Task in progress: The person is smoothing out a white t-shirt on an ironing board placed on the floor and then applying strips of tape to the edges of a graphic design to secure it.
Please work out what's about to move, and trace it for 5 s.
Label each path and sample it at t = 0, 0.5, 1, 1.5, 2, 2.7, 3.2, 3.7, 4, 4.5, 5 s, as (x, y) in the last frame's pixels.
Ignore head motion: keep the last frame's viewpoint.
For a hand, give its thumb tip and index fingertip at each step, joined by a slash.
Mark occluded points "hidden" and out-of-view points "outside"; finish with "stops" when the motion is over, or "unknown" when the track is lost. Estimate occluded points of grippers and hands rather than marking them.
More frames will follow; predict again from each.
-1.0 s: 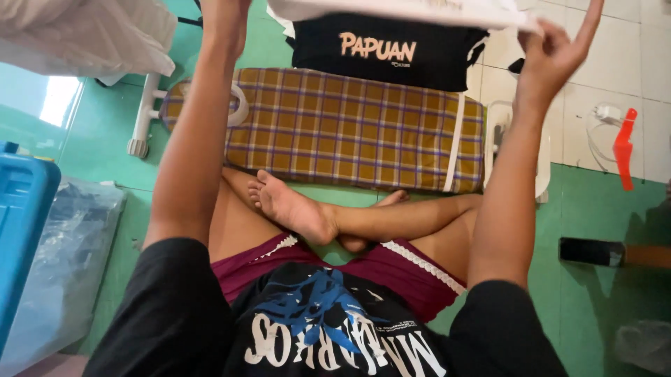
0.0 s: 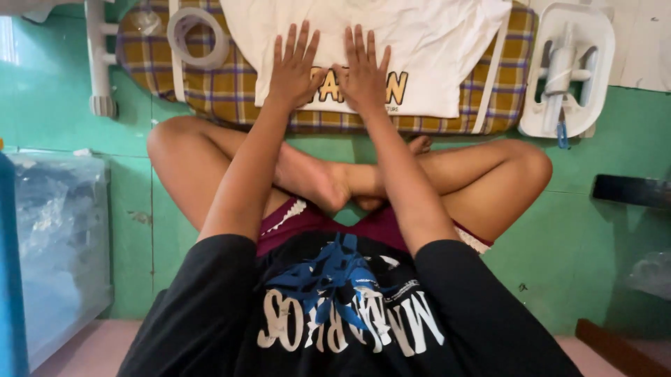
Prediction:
white t-shirt with PAPUAN print: (362, 47) (354, 56) (358, 59) (354, 55) (363, 47) (359, 18) (358, 23) (367, 27) (383, 53) outside outside
left hand: (328, 71)/(319, 34) (329, 79)/(316, 38) (314, 72)/(303, 41) (331, 86)/(321, 47) (274, 4)/outside outside (272, 71)/(251, 42) (244, 46)/(232, 41) (217, 9)/outside outside outside
right hand: (334, 64)/(350, 26) (372, 84)/(407, 44) (410, 85)/(444, 47) (366, 96)/(394, 53) (458, 26)/outside outside (450, 81)/(485, 30) (507, 61)/(566, 35) (569, 26)/outside outside outside

